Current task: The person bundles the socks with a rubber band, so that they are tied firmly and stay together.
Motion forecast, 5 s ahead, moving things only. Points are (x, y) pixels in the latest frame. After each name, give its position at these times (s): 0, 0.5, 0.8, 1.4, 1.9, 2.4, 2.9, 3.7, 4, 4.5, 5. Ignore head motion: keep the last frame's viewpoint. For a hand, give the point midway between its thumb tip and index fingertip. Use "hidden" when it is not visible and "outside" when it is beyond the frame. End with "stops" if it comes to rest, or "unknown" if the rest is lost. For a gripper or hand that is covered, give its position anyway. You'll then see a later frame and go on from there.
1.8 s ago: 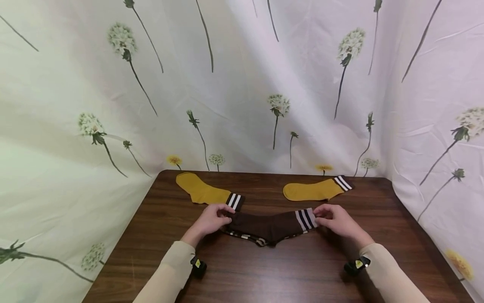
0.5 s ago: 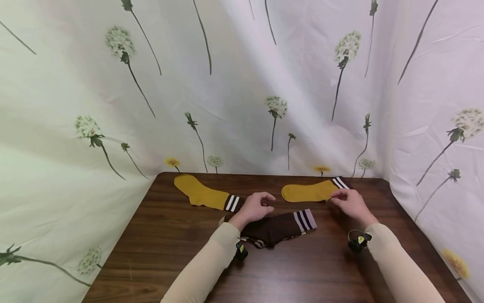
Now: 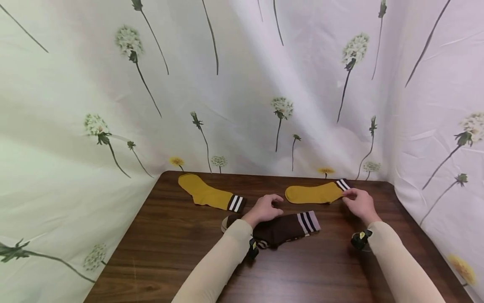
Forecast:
yellow sock with striped cuff: (319, 194) (320, 193) (320, 193) (319, 193) (315, 196) (314, 198) (307, 199) (292, 201) (287, 203) (281, 207) (276, 212)
left hand: (273, 206) (279, 203) (281, 200) (283, 197) (281, 199) (277, 199) (268, 194) (253, 197) (247, 199) (236, 200) (230, 204)
right hand: (332, 196) (335, 194) (335, 192) (332, 192) (330, 194) (332, 193) (326, 187) (315, 186) (312, 189) (309, 194) (307, 202)

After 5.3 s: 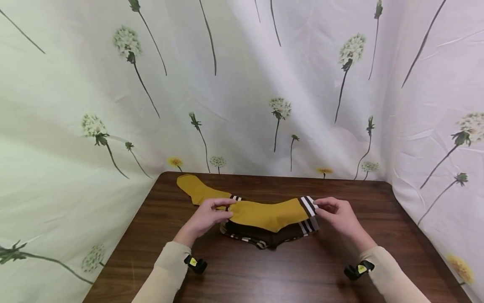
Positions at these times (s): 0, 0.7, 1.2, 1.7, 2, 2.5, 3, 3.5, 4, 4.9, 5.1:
yellow sock with striped cuff: (272, 215) (271, 223) (276, 228) (276, 229) (275, 228) (274, 226) (276, 224) (277, 222) (277, 221) (268, 218) (268, 218)
left hand: (225, 207) (223, 215) (223, 216) (225, 219) (226, 219) (225, 220) (226, 219) (227, 218) (227, 217) (205, 204) (197, 201)
right hand: (304, 206) (304, 215) (305, 217) (304, 221) (304, 224) (304, 223) (304, 224) (305, 223) (305, 221) (293, 204) (280, 202)

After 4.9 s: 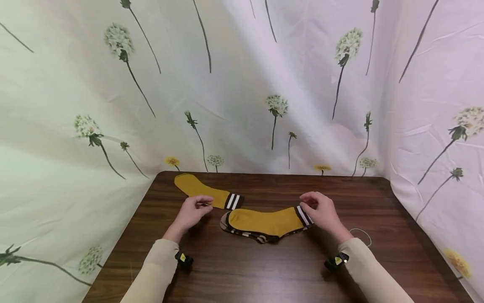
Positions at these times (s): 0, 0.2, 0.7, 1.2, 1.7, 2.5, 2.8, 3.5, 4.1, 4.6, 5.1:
yellow sock with striped cuff: (205, 192) (205, 192) (205, 192) (205, 192) (205, 192) (206, 195) (207, 195) (210, 196) (212, 196) (215, 194) (222, 197)
left hand: (202, 203) (194, 200) (184, 196) (179, 192) (177, 188) (177, 186) (177, 186) (179, 188) (176, 185) (177, 183) (183, 185)
right hand: (291, 202) (278, 200) (253, 202) (240, 202) (230, 200) (227, 202) (230, 203) (233, 202) (235, 197) (238, 192) (248, 188)

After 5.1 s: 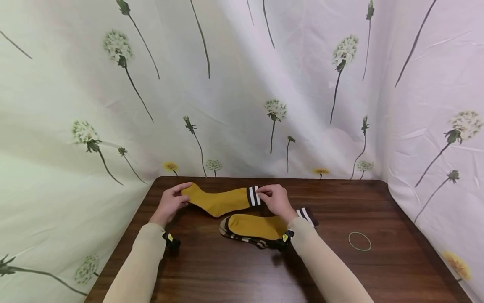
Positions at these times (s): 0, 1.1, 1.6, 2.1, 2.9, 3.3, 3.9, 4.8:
yellow sock with striped cuff: (222, 202) (247, 201) (257, 209) (266, 216) (273, 225) stops
left hand: (181, 190) (199, 191) (208, 199) (216, 208) (223, 218) stops
right hand: (247, 192) (278, 191) (290, 194) (298, 200) (305, 209) (303, 210) (304, 211) (302, 213)

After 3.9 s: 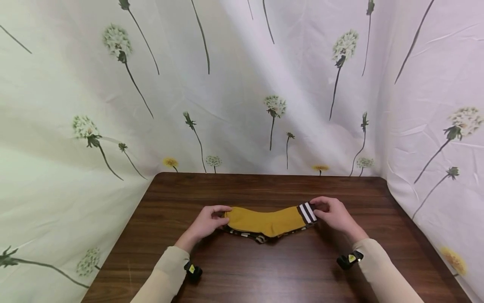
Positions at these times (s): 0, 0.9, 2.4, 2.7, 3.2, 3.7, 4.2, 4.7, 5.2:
left hand: (222, 215) (221, 216) (219, 216) (220, 214) (229, 203) (253, 206) (272, 206) (281, 208) (284, 210)
right hand: (302, 207) (300, 210) (298, 206) (299, 206) (310, 209) (327, 219) (339, 226) stops

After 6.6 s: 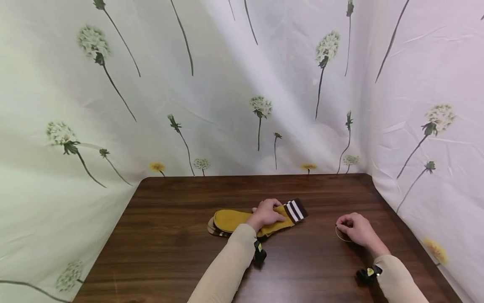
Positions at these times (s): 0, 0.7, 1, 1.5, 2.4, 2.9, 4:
thin rubber band: (345, 232) (339, 227) (326, 219) (316, 213) (314, 203) (305, 202) (284, 201)
right hand: (327, 227) (321, 216) (311, 212) (303, 206) (303, 200) (293, 200) (273, 200)

